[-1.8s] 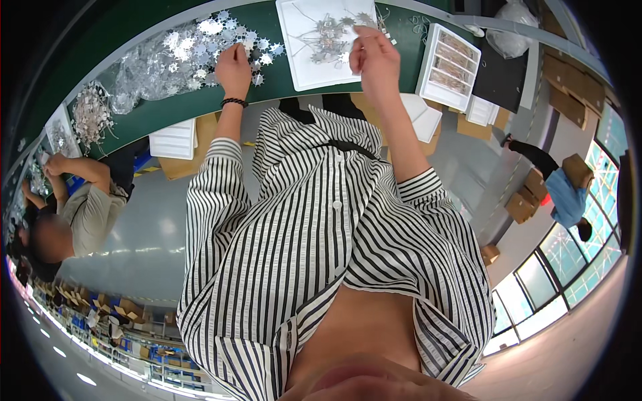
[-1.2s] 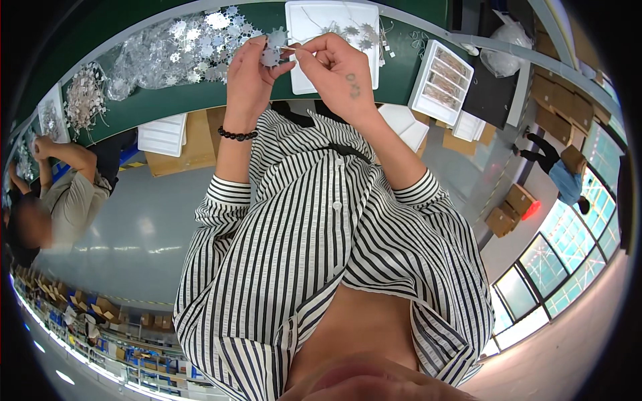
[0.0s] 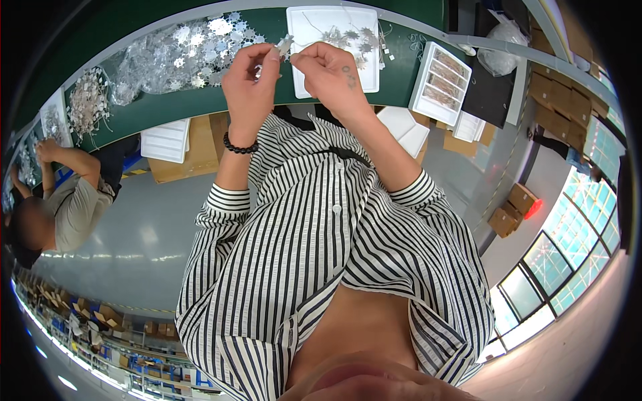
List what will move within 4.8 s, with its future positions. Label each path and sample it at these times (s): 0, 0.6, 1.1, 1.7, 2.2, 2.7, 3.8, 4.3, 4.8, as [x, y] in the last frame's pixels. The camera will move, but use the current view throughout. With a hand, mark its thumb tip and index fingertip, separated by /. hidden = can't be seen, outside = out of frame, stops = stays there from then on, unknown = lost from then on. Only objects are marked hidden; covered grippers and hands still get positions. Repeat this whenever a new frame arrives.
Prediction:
silver snowflake ornament: [285, 45] [306, 50] [348, 83] hidden hidden hidden hidden hidden hidden
silver snowflake ornament: hidden hidden hidden [288, 69] [312, 62] [307, 46] [299, 29] [301, 28] [306, 30]
thin hanging string with white clasp: [287, 55] [300, 55] [328, 68] hidden hidden hidden hidden hidden hidden
bunch of thin hanging strings: hidden [387, 46] [387, 46] [372, 42] [405, 32] [402, 29] [372, 26] stops
left hand: [275, 56]/[272, 47] [291, 64]/[300, 48] [306, 64]/[323, 54] [287, 65]/[291, 59] [308, 63]/[306, 54] [312, 50]/[308, 38] [304, 41]/[290, 29] [308, 42]/[287, 38] [317, 41]/[294, 38]
right hand: [299, 62]/[300, 72] [308, 61]/[307, 65] [334, 86]/[339, 74] [372, 44]/[377, 41] [400, 34]/[398, 33] [401, 31]/[395, 29] [361, 39]/[361, 40] [361, 37]/[359, 43] [362, 37]/[357, 43]

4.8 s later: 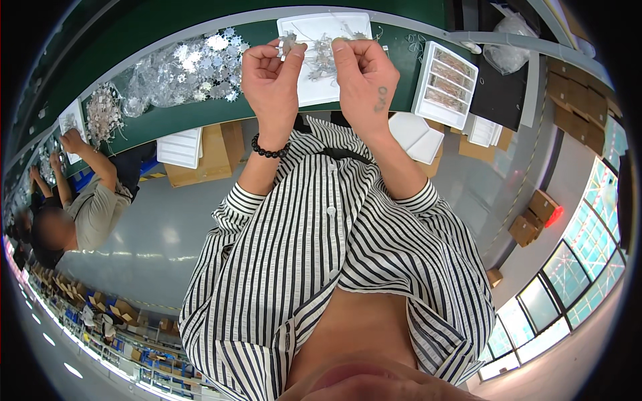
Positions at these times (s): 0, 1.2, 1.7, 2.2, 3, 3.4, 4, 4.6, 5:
silver snowflake ornament: [289, 44] [293, 50] [320, 81] [356, 90] hidden hidden hidden hidden hidden
silver snowflake ornament: hidden hidden hidden hidden hidden hidden [261, 66] [248, 69] [257, 66]
left hand: [300, 54]/[278, 53] [295, 58]/[285, 48] [291, 65]/[293, 61] [327, 68]/[323, 62] [269, 82]/[258, 79] [271, 79]/[262, 75] [258, 78]/[249, 66] [247, 78]/[237, 65] [254, 79]/[251, 67]
right hand: [338, 46]/[337, 52] [309, 55]/[307, 59] [323, 82]/[321, 83] [352, 97]/[349, 95] [313, 57]/[313, 57] [322, 74]/[320, 77] [284, 79]/[281, 81] [261, 70]/[258, 72] [267, 66]/[265, 68]

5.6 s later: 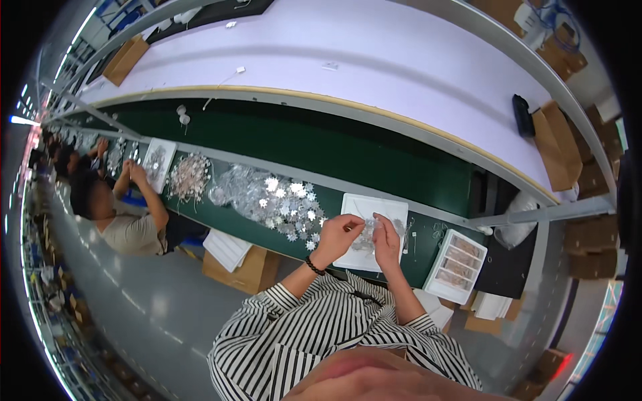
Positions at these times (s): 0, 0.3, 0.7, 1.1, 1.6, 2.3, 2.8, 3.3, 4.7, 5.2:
silver snowflake ornament: [370, 224] [376, 232] [394, 231] hidden hidden hidden hidden hidden hidden hidden
silver snowflake ornament: hidden hidden hidden hidden hidden [310, 217] [305, 216] [300, 217] [370, 246] [393, 239]
left hand: [357, 228]/[357, 223] [368, 232]/[368, 224] [362, 228]/[356, 220] [333, 231]/[326, 225] [340, 227]/[339, 224] [309, 225]/[307, 212] [303, 224]/[302, 211] [299, 227]/[297, 215] [343, 226]/[344, 232] [356, 228]/[352, 226]
right hand: [373, 228]/[371, 217] [375, 241]/[375, 235] [390, 236]/[393, 232] [381, 236]/[379, 236] [372, 242]/[369, 244] [322, 227]/[321, 232] [309, 226]/[309, 237] [309, 228]/[313, 235] [363, 252]/[361, 240] [391, 244]/[393, 226]

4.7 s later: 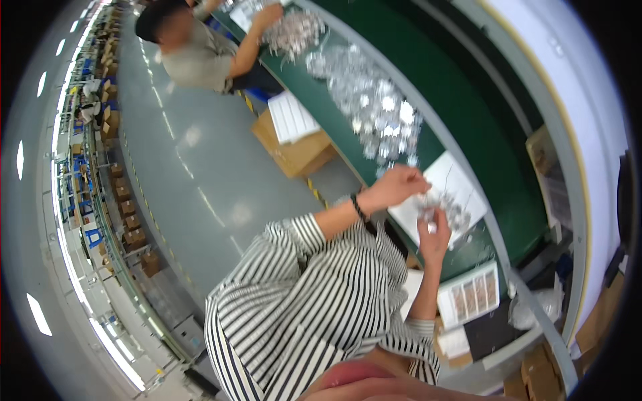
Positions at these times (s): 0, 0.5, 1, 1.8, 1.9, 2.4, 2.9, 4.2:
silver snowflake ornament: [431, 222] [450, 228] hidden hidden hidden hidden hidden hidden
left hand: [426, 185]/[422, 190] [429, 190]/[425, 184] [395, 181]/[394, 177] [389, 214]/[390, 207] [387, 203]/[385, 195] [422, 163]/[410, 157] [423, 168]/[420, 161] [422, 218]/[432, 208]
right hand: [421, 221]/[428, 208] [444, 230]/[459, 216] [471, 257]/[474, 252] [458, 250]/[458, 246] [466, 254]/[467, 249] [454, 263]/[455, 254] [444, 243]/[446, 237] [428, 218]/[431, 219]

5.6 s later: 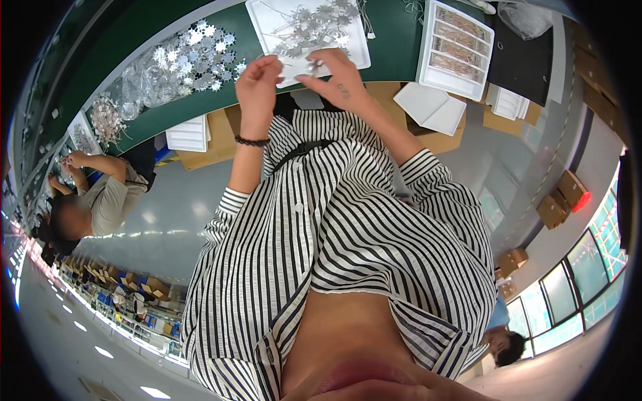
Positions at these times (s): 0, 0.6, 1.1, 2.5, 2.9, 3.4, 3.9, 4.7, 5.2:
silver snowflake ornament: hidden hidden hidden [225, 65] [216, 66] [215, 66] [237, 60] [302, 63] [311, 22]
left hand: [277, 68]/[277, 61] [262, 60]/[260, 55] [245, 64]/[234, 56] [231, 75]/[218, 63] [226, 74]/[210, 64] [224, 75]/[210, 62] [225, 70]/[226, 62] [245, 66]/[248, 68] [241, 55]/[231, 51]
right hand: [304, 81]/[309, 57] [363, 18]/[371, 13] [375, 17]/[381, 19] [250, 67]/[252, 67] [243, 68]/[245, 70] [230, 58]/[229, 63] [250, 57]/[248, 60] [298, 69]/[296, 68] [305, 28]/[308, 22]

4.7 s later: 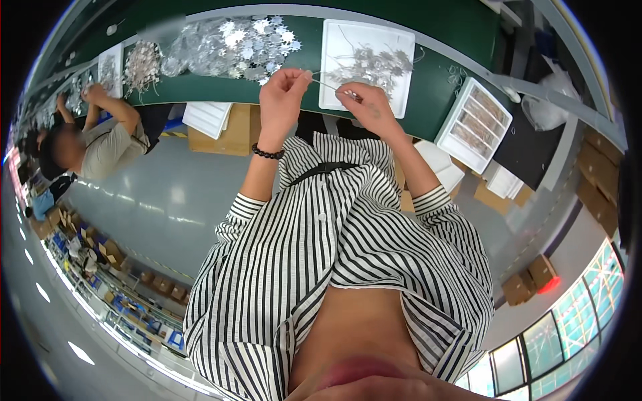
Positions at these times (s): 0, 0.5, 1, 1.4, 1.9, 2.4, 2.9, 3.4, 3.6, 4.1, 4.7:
silver snowflake ornament: [351, 94] [366, 61] hidden hidden hidden hidden hidden hidden hidden hidden hidden
silver snowflake ornament: hidden hidden hidden [302, 48] [273, 61] [272, 72] [321, 76] [339, 90] [349, 90] hidden hidden
silver snowflake ornament: hidden hidden hidden hidden hidden hidden hidden [282, 87] [288, 87] [296, 87] [323, 102]
left hand: [306, 77]/[307, 79] [293, 63]/[284, 55] [297, 43]/[288, 36] [296, 54]/[293, 50] [274, 75]/[266, 66] [280, 80]/[269, 71] [296, 69]/[299, 67] [328, 85]/[331, 84] [310, 83]/[314, 81] [302, 94]/[288, 89] [318, 105]/[320, 97]
right hand: [346, 98]/[344, 97] [360, 64]/[364, 60] [391, 74]/[386, 61] [351, 61]/[348, 61] [293, 70]/[295, 74] [283, 73]/[288, 67] [326, 60]/[320, 59] [339, 95]/[334, 92] [351, 91]/[348, 91] [354, 67]/[352, 72] [315, 113]/[313, 117]

